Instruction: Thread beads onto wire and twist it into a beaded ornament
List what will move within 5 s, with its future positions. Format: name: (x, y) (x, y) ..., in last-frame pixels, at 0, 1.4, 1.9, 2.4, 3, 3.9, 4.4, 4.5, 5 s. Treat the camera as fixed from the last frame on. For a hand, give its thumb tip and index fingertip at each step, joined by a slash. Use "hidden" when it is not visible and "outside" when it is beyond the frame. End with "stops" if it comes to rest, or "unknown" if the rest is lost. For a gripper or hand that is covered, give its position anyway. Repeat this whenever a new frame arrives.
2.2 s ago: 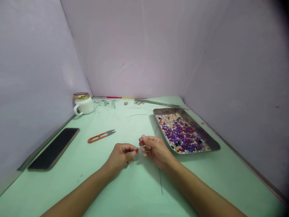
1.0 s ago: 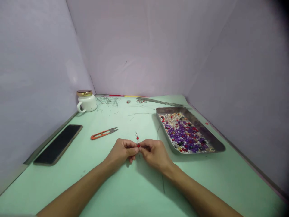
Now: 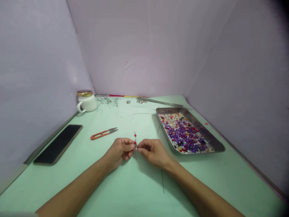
left hand: (135, 146)/(135, 149) (135, 149)/(131, 151) (136, 148)/(132, 150) (134, 146)/(128, 148) (135, 147)/(129, 149) (134, 151)/(133, 153) stops

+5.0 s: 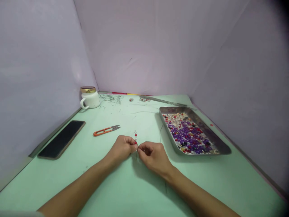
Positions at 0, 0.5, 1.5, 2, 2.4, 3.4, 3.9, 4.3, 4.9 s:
left hand: (138, 148)/(135, 150) (137, 149)/(134, 150) (138, 147)/(133, 150) (137, 147)/(132, 149) (137, 145)/(132, 148) (141, 141)/(137, 145) (140, 144)/(136, 146) (141, 144)/(137, 146) (142, 145)/(139, 148)
right hand: (140, 150)/(138, 153) (142, 151)/(142, 157) (136, 151)/(138, 153) (140, 152)/(137, 154) (139, 150)/(136, 150) (193, 118)/(190, 119) (189, 131)/(185, 131) (186, 138)/(182, 138) (181, 139)/(179, 139)

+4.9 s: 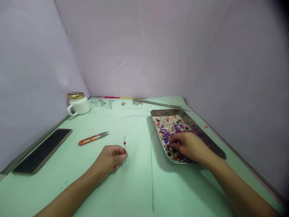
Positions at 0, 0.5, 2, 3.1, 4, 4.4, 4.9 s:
wire ornament with red and white beads: (125, 151) (126, 152) (121, 147) (112, 145) (120, 155) (115, 186) (110, 191)
small pale bead: hidden hidden (153, 148) (119, 162) (122, 160) (121, 160) (121, 158)
left hand: (128, 155)/(125, 158) (128, 157)/(125, 160) (124, 152)/(121, 156) (115, 150)/(113, 155) (123, 161)/(119, 173) (111, 186)/(105, 191) (119, 163)/(109, 188)
right hand: (173, 144)/(170, 145) (175, 147)/(171, 148) (153, 146)/(154, 142) (118, 164)/(120, 158) (120, 157)/(125, 162) (118, 175)/(119, 174) (110, 200)/(111, 195)

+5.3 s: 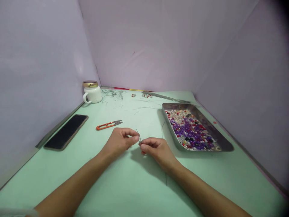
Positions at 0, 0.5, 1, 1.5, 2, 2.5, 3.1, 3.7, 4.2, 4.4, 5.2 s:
wire ornament with red and white beads: (142, 148) (142, 148) (143, 147) (145, 145) (148, 150) (146, 156) (149, 149) (149, 153) (150, 151) (150, 152) (148, 155)
small pale bead: (140, 140) (141, 140) (142, 139) (143, 138) (143, 143) (140, 149) hidden hidden hidden hidden hidden
left hand: (139, 137)/(139, 139) (141, 141)/(142, 144) (142, 139)/(144, 141) (145, 149)/(141, 154) (135, 138)/(135, 143) (133, 134)/(136, 137) (137, 148)/(151, 143) (143, 151)/(145, 150) (140, 150)/(144, 150) (143, 150)/(144, 152) (140, 149)/(143, 151)
right hand: (140, 146)/(140, 147) (140, 147)/(140, 146) (142, 144)/(140, 141) (143, 141)/(143, 139) (144, 145)/(143, 144) (142, 151)/(141, 150) (146, 142)/(145, 142) (145, 146)/(145, 146) (146, 143)/(145, 143) (145, 143)/(144, 144) (144, 148)/(143, 148)

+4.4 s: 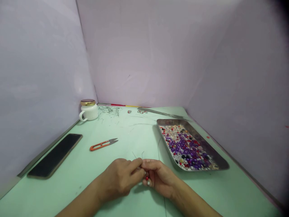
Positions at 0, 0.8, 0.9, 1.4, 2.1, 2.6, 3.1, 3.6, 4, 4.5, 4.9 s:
wire ornament with red and white beads: (146, 175) (144, 180) (144, 179) (140, 174) (136, 171) (134, 174) (136, 171) (139, 170) (141, 167) (142, 166) (140, 175)
left hand: (138, 174)/(140, 176) (136, 172)/(139, 174) (134, 173)/(139, 176) (132, 162)/(135, 170) (132, 163)/(136, 168) (132, 167)/(134, 168) (133, 153)/(134, 149) (134, 158)/(133, 167) (136, 159)/(132, 169) (137, 159)/(135, 168) (138, 162)/(135, 166)
right hand: (141, 166)/(140, 167) (140, 171)/(139, 171) (140, 171)/(140, 172) (137, 173)/(138, 170) (136, 170)/(132, 170) (135, 178)/(133, 177) (137, 173)/(137, 178) (138, 167)/(138, 171) (141, 164)/(140, 166) (141, 161)/(141, 164) (139, 170)/(137, 174)

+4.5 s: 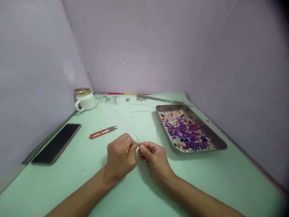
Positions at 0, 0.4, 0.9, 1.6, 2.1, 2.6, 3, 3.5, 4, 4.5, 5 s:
wire ornament with red and white beads: (140, 150) (138, 158) (139, 153) (137, 151) (135, 151) (138, 151) (138, 155) (138, 155) (140, 154) (139, 175) (141, 162)
left hand: (135, 144)/(133, 152) (136, 146)/(133, 151) (136, 138)/(136, 140) (133, 145)/(137, 149) (134, 143)/(137, 146) (133, 139)/(136, 143) (135, 138)/(132, 144) (135, 143)/(135, 143) (133, 145)/(131, 149) (138, 160)/(137, 160) (136, 143)/(138, 137)
right hand: (139, 146)/(139, 148) (137, 154)/(135, 157) (137, 150)/(136, 153) (136, 152)/(132, 152) (136, 152)/(134, 155) (137, 149)/(137, 155) (137, 151)/(135, 154) (137, 150)/(135, 153) (138, 148)/(137, 151) (135, 167)/(134, 173) (137, 154)/(135, 158)

